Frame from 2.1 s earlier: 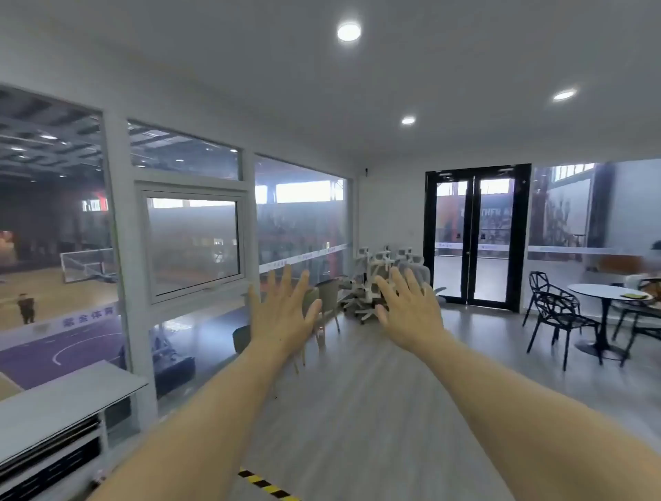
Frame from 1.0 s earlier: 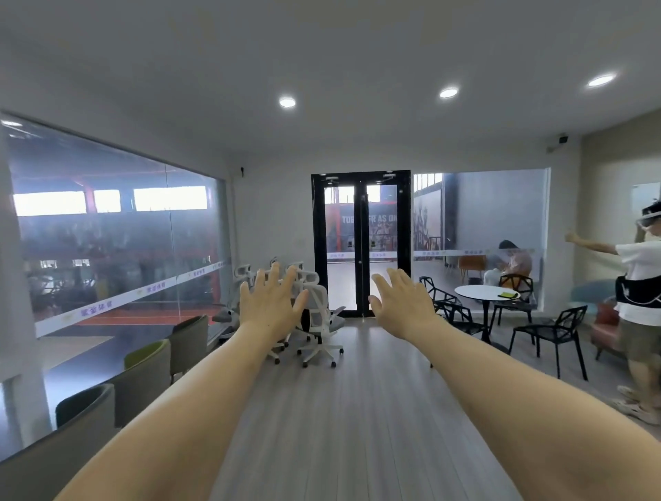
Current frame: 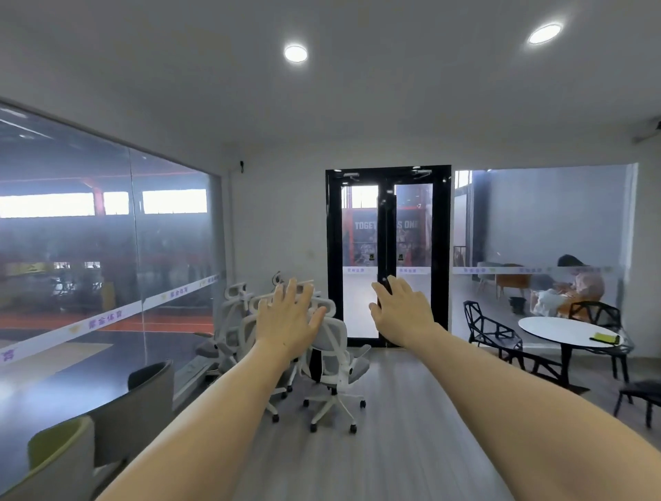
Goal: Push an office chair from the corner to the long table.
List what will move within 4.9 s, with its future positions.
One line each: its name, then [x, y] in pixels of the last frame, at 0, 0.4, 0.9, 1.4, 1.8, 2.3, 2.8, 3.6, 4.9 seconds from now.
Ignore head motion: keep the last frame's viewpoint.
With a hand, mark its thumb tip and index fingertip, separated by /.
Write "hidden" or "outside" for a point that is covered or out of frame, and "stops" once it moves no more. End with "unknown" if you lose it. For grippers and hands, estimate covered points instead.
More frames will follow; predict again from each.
white office chair with headrest: [335, 364] [335, 364] [335, 364] [335, 364] [335, 364] [327, 362] [331, 372] [337, 379] [405, 468]
left hand: [321, 307]/[309, 284] [322, 281]/[314, 270] [311, 273]/[307, 267] [303, 270]/[301, 266] [306, 285]/[304, 283] [307, 304]/[306, 304] [303, 309]/[306, 309] [305, 316]/[309, 310] [351, 352]/[365, 346]
right hand: [374, 302]/[377, 284] [362, 284]/[364, 274] [335, 277]/[337, 272] [322, 276]/[324, 272] [326, 287]/[328, 284] [326, 306]/[328, 304] [320, 317]/[322, 315] [325, 321]/[328, 321] [356, 371]/[358, 372]

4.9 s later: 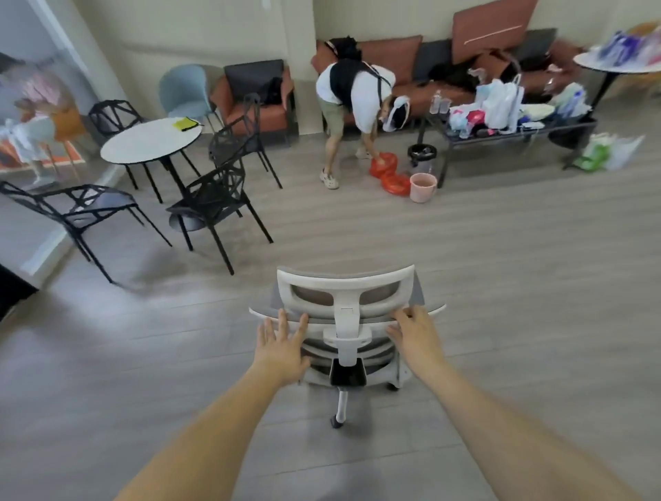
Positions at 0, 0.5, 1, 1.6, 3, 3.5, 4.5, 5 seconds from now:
white office chair with headrest: [347, 339] [454, 315] [565, 308] outside outside outside outside outside
left hand: [309, 352]/[303, 312] [432, 293]/[439, 261] [560, 262]/[569, 236] outside outside outside outside outside
right hand: [391, 329]/[396, 324] [519, 316]/[523, 309] [638, 300]/outside outside outside outside outside outside

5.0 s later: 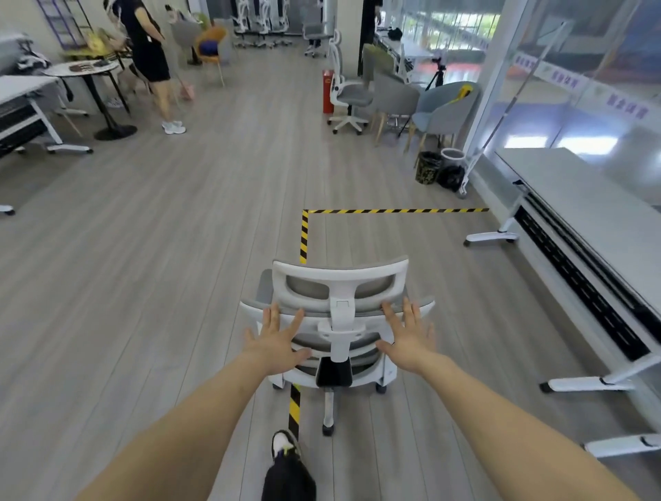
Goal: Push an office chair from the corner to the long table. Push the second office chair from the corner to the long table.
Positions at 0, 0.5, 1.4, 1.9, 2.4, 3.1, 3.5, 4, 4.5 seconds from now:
white office chair with headrest: [338, 335] [346, 221] [384, 146] [385, 138] [380, 139] [380, 139] hidden hidden hidden
left hand: [312, 349]/[301, 308] [327, 225]/[323, 204] [369, 146]/[370, 134] [369, 138]/[373, 126] [360, 134]/[365, 129] [432, 161]/[455, 159] [461, 292]/[514, 301] unknown
right hand: [379, 339]/[387, 302] [376, 231]/[384, 208] [405, 159]/[412, 141] [402, 153]/[412, 135] [385, 147]/[395, 150] [431, 195]/[458, 200] [420, 380]/[456, 429] unknown

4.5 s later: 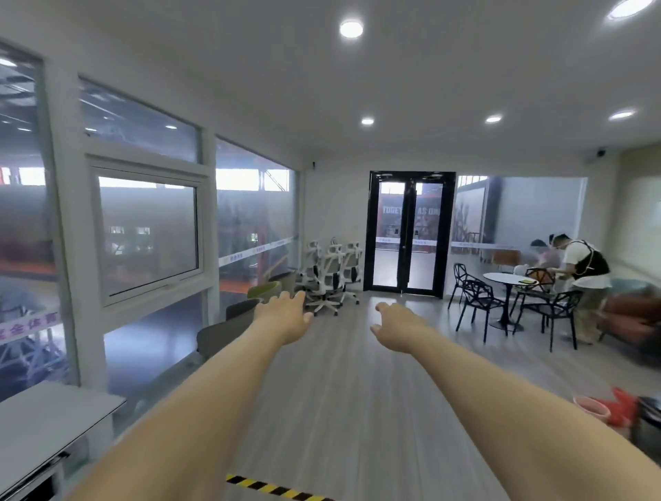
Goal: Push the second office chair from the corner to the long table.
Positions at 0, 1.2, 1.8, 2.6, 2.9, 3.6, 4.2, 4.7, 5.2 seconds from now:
left hand: [310, 312]/[299, 295] [350, 242]/[346, 240] [369, 238]/[365, 238] [362, 239]/[359, 239] [360, 240]/[358, 240] [355, 245]/[353, 246] [343, 248]/[341, 249] [336, 253]/[333, 253] [338, 253]/[334, 253]
right hand: [373, 323]/[380, 305] [376, 246]/[379, 242] [384, 241]/[386, 239] [374, 240]/[375, 238] [373, 241]/[374, 240] [363, 245]/[363, 246] [351, 247]/[351, 248] [343, 250]/[342, 250] [344, 253]/[341, 252]

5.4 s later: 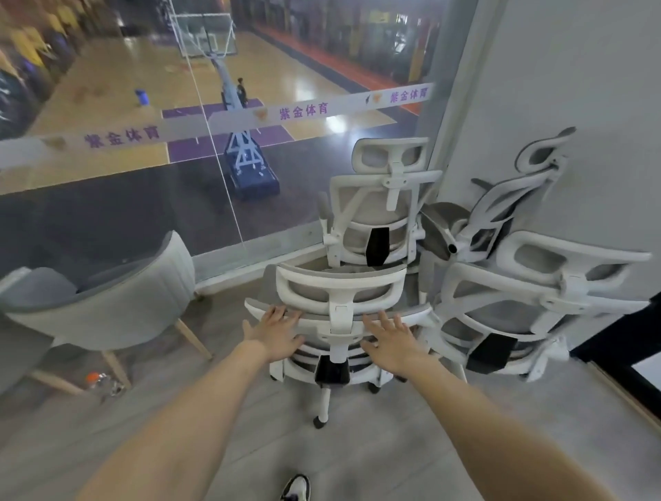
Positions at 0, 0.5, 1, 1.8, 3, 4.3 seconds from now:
white office chair with headrest: [337, 334] [318, 375] [283, 471] outside outside hidden
left hand: [304, 334]/[300, 308] [286, 428]/[274, 388] outside outside unknown
right hand: [364, 339]/[365, 314] [359, 395]/[349, 362] outside/[319, 497] outside unknown

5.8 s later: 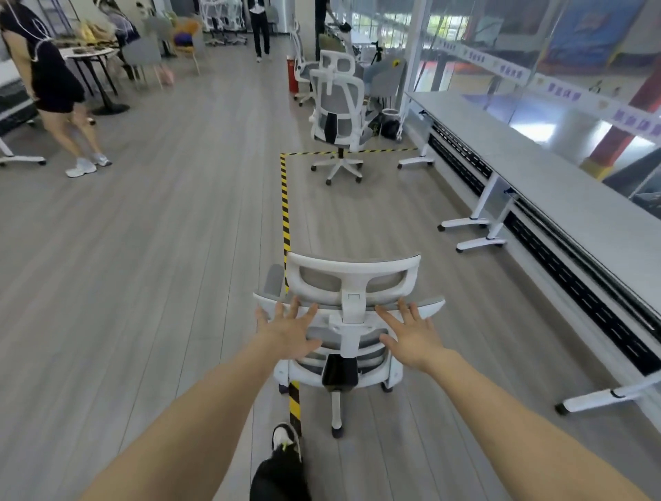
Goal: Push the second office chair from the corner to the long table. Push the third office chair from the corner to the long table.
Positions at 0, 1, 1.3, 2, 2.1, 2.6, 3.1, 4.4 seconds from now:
white office chair with headrest: [347, 331] [329, 150] [333, 129] [333, 97] [334, 95] [335, 93] [335, 91] hidden
left hand: [321, 338]/[315, 302] [318, 162]/[315, 151] [321, 140]/[319, 131] [323, 106]/[325, 100] [324, 104]/[326, 99] [328, 102]/[328, 96] [355, 103]/[358, 99] [641, 204]/outside
right hand: [383, 331]/[380, 303] [349, 164]/[349, 151] [349, 143]/[350, 132] [348, 114]/[349, 104] [348, 112]/[350, 102] [349, 107]/[352, 98] [369, 106]/[376, 107] [617, 250]/[635, 281]

